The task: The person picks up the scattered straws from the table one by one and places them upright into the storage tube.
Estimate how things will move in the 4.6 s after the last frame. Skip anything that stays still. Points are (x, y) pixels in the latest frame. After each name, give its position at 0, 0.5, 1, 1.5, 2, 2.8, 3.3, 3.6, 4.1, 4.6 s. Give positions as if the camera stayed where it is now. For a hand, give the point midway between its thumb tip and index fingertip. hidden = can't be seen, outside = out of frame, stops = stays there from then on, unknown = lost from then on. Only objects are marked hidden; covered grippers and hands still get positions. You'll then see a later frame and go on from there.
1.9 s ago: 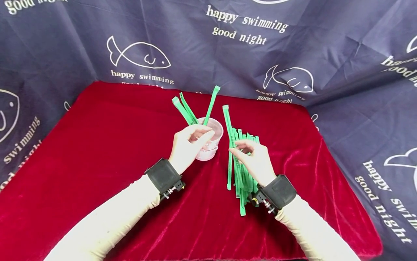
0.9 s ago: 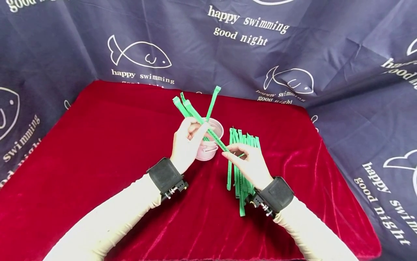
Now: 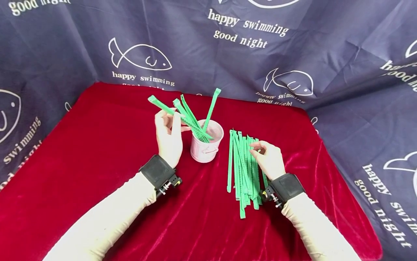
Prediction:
green wrapped straw: (181, 118) (187, 123) (192, 127) (189, 125) (189, 125) hidden hidden hidden hidden hidden
green wrapped straw: (263, 166) (263, 166) (263, 167) (263, 168) (254, 150) (219, 151) (201, 131) (179, 119) (180, 119) (188, 126)
left hand: (175, 111) (182, 120) (187, 127) (185, 129) (200, 135) (215, 145) (196, 129) (176, 117) (179, 117) (188, 124)
right hand: (250, 148) (261, 159) (263, 160) (260, 164) (254, 148) (219, 158) (231, 155) (247, 154) (256, 160) (255, 161)

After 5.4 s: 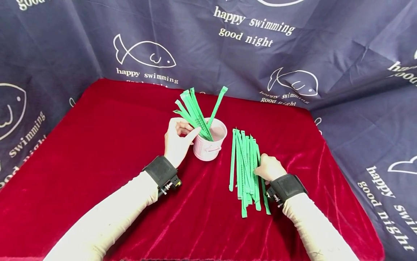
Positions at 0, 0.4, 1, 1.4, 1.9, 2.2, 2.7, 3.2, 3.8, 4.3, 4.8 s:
green wrapped straw: (263, 181) (263, 165) (242, 149) (229, 151) (226, 151) (222, 144) (191, 120) (187, 119) (196, 124) hidden hidden
green wrapped straw: hidden hidden hidden hidden hidden hidden hidden hidden (255, 172) (254, 163) (243, 150)
left hand: (191, 126) (196, 134) (214, 140) (219, 144) (219, 145) (213, 136) (179, 111) (179, 112) (194, 123) (195, 127) (197, 126)
right hand: (259, 169) (260, 152) (240, 146) (223, 153) (221, 155) (221, 154) (233, 151) (255, 155) (257, 161) (253, 153) (240, 147)

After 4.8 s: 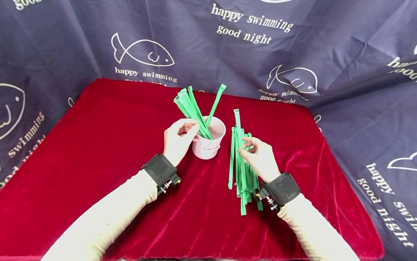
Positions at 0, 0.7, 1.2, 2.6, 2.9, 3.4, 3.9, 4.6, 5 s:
green wrapped straw: (242, 148) (227, 147) (222, 147) (193, 120) (186, 120) (174, 113) (187, 120) (193, 123) hidden
left hand: (196, 124) (214, 134) (218, 139) (188, 118) (179, 116) (167, 110) (184, 120) (193, 128) (192, 127)
right hand: (239, 145) (224, 147) (220, 150) (228, 151) (240, 149) (253, 155) stops

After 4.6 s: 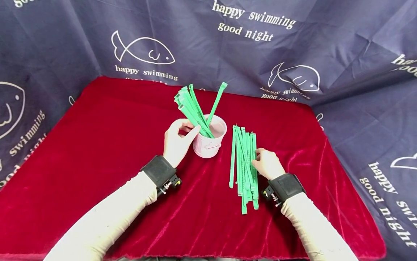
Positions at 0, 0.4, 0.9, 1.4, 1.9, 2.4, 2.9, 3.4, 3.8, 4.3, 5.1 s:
green wrapped straw: (253, 169) (254, 166) (250, 155) (234, 145) (220, 147) (217, 144) (199, 124) (181, 115) (175, 115) (180, 116) (190, 122)
left hand: (193, 127) (192, 126) (193, 130) (203, 132) (215, 141) (212, 137) (192, 120) (171, 109) (166, 109) (177, 116) (188, 124)
right hand: (255, 156) (255, 155) (250, 147) (233, 144) (220, 151) (218, 153) (221, 154) (230, 149) (244, 149) (250, 154) (253, 156)

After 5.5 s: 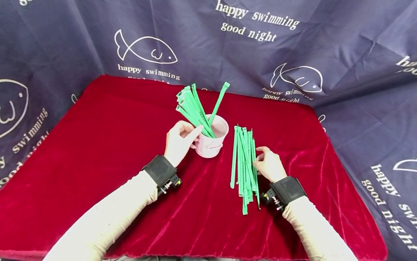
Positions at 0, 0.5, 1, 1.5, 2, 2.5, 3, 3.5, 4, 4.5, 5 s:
green wrapped straw: (254, 165) (245, 146) (226, 148) (213, 137) (180, 110) (186, 113) (192, 118) stops
green wrapped straw: hidden (249, 159) (233, 160) (233, 160) (234, 160) (234, 160) (235, 160) (235, 161) (234, 157) (229, 156) (226, 156)
left hand: (196, 130) (210, 141) (220, 143) (205, 127) (174, 107) (184, 115) (191, 122) (193, 127) (197, 135) (219, 145) (221, 147)
right hand: (255, 156) (246, 146) (227, 152) (229, 154) (231, 154) (231, 155) (231, 154) (231, 154) (231, 152) (226, 153) (223, 155)

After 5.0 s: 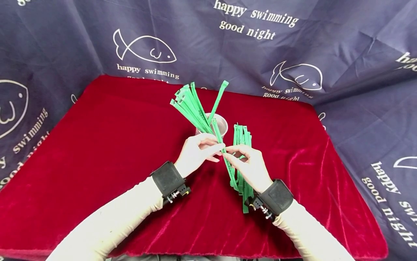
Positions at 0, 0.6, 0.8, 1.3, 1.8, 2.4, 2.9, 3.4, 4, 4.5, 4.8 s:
green wrapped straw: (225, 154) (218, 145) (212, 135) (186, 112) (177, 108) (186, 116) (191, 121) (187, 120) stops
green wrapped straw: hidden hidden hidden hidden hidden hidden (250, 160) (251, 159) (246, 139) (230, 139) (222, 140)
left hand: (220, 146) (210, 134) (203, 126) (175, 104) (164, 100) (180, 113) (188, 118) (195, 128) (205, 133) (212, 136) (213, 134)
right hand: (222, 154) (221, 157) (222, 157) (226, 156) (233, 154) (242, 155) (250, 159) (252, 158) (244, 146) (229, 152) (224, 156)

